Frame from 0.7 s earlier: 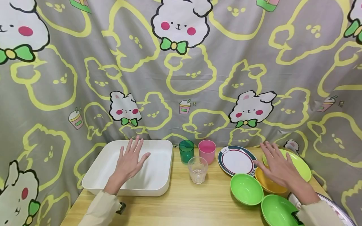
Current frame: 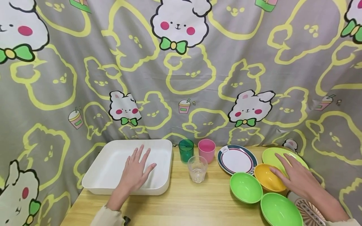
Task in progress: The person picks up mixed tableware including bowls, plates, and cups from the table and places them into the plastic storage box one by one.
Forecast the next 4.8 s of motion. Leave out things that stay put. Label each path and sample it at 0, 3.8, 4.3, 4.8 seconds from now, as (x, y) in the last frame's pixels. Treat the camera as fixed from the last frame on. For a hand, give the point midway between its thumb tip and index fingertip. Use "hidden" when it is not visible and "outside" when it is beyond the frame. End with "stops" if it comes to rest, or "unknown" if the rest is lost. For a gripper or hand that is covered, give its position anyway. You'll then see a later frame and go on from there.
white plate with orange sunburst pattern: (311, 212) (319, 174) (289, 165) (267, 161)
left hand: (152, 158) (167, 183) stops
right hand: (276, 162) (352, 166) (326, 159) (298, 156)

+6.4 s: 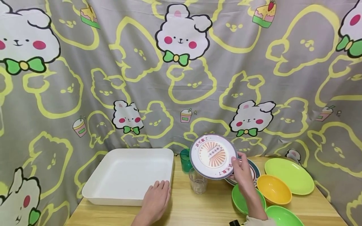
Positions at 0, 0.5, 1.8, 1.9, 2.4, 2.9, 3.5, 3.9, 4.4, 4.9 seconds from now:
white plate with orange sunburst pattern: (213, 156) (208, 157) (201, 163) (200, 164) (199, 164) (189, 161) (168, 159) (153, 160) (138, 167) (127, 175)
left hand: (169, 192) (171, 190) (183, 159) (183, 159) (181, 159) (172, 158) (152, 157) (135, 158) (121, 165) (109, 172)
right hand: (236, 156) (230, 157) (221, 159) (221, 159) (218, 160) (217, 160) (220, 161) (229, 161) (238, 166) (249, 165)

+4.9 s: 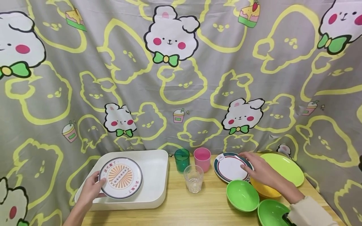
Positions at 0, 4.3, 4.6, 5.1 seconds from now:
white plate with orange sunburst pattern: (120, 178) (114, 185) stops
lime green plate: (283, 169) hidden (291, 156) (288, 150)
left hand: (102, 176) (103, 168) (106, 165) (112, 158)

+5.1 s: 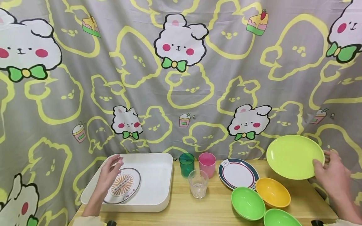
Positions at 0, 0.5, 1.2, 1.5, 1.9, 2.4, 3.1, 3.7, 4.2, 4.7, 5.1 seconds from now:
lime green plate: (295, 157) (284, 154) (272, 151) (268, 150) (261, 150) (249, 151) (237, 155) (227, 157) (214, 163) (204, 169) (201, 171)
left hand: (118, 159) (124, 153) (129, 152) (133, 151) (140, 150) (149, 151) (168, 157) (177, 160) (181, 161) (185, 164) (183, 165)
right hand: (325, 156) (313, 157) (298, 156) (293, 156) (285, 155) (273, 155) (260, 156) (248, 155) (234, 159) (222, 163) (219, 165)

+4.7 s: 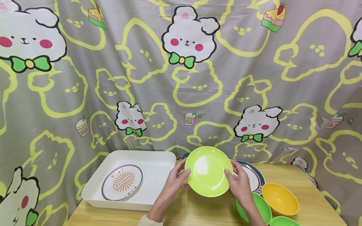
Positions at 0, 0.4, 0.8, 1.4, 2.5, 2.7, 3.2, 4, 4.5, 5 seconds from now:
lime green plate: (209, 171) (206, 172) (203, 173) (200, 172) (161, 170) (154, 171) (141, 173) (127, 177) (123, 178) (121, 181)
left hand: (189, 165) (187, 166) (185, 167) (180, 167) (141, 166) (134, 166) (121, 170) (106, 174) (101, 177) (101, 179)
right hand: (228, 166) (224, 168) (221, 169) (218, 169) (231, 162) (237, 162) (244, 164) (254, 171) (255, 175) (256, 180)

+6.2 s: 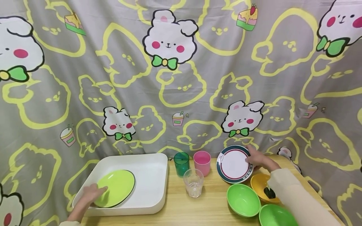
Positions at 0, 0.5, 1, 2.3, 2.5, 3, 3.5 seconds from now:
white plate with teal rim: (235, 164) (241, 161) (245, 161) (248, 149) (246, 149) (244, 146) (237, 148)
right hand: (247, 154) (252, 151) (255, 148) (270, 147) (269, 147) (268, 147) (261, 150)

